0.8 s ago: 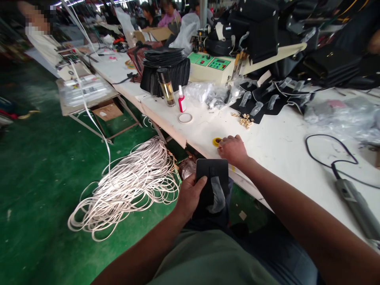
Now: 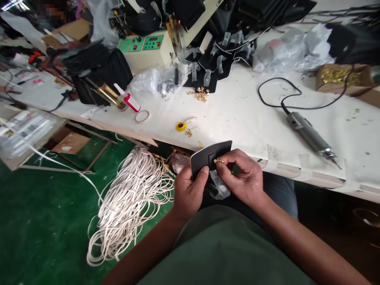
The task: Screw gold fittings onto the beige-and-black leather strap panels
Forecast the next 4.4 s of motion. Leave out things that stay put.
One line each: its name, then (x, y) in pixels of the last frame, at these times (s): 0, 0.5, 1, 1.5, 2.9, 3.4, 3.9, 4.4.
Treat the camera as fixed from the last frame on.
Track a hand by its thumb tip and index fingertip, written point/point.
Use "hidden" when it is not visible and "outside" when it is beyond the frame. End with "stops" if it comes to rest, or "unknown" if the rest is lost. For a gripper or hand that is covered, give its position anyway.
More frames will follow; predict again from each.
beige-and-black leather strap panel: (212, 170) (220, 166) (221, 166) (221, 164) (245, 174) (249, 169) (251, 168) (247, 165)
left hand: (208, 167)/(209, 161) (218, 171)/(219, 164) (217, 172)/(222, 163) (219, 175)/(222, 163) (246, 147)/(242, 135) (244, 143)/(243, 131) (244, 143)/(244, 131) (243, 142)/(245, 126)
right hand: (220, 164)/(220, 167) (225, 167)/(224, 166) (225, 166)/(223, 169) (225, 164)/(225, 167) (252, 145)/(250, 151) (253, 143)/(257, 146) (252, 143)/(254, 146) (249, 141)/(252, 143)

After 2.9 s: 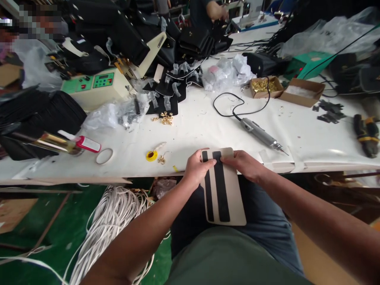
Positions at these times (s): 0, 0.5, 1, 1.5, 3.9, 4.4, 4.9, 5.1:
beige-and-black leather strap panel: (223, 188) (226, 181) (228, 178) (224, 176) (221, 164) (221, 164) (221, 167) (219, 178)
left hand: (216, 161)/(211, 150) (215, 157)/(211, 145) (215, 156)/(212, 145) (214, 156)/(211, 141) (212, 158)/(215, 153) stops
right hand: (220, 159)/(221, 164) (221, 156)/(226, 157) (221, 155)/(224, 157) (219, 153)/(222, 154) unknown

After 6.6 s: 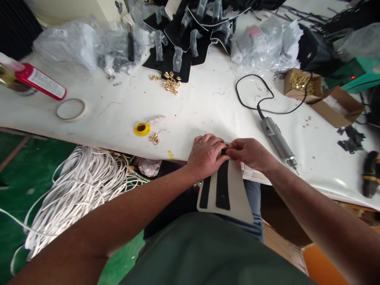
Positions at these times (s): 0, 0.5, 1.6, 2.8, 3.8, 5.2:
beige-and-black leather strap panel: (226, 187) (226, 186) (226, 181) (228, 187) (228, 185) (240, 194)
grey corded electric screwdriver: (278, 142) (278, 142) (303, 127) (280, 126) (266, 129) (264, 143)
left hand: (229, 157)/(226, 150) (228, 158)/(226, 150) (227, 157)/(225, 151) (227, 157)/(226, 150) (227, 158)/(224, 152) (215, 170)/(202, 148)
right hand: (226, 152)/(229, 154) (228, 153)/(228, 154) (304, 129)/(287, 130) (244, 132)/(249, 144) (232, 133)/(238, 141) (258, 214)/(251, 196)

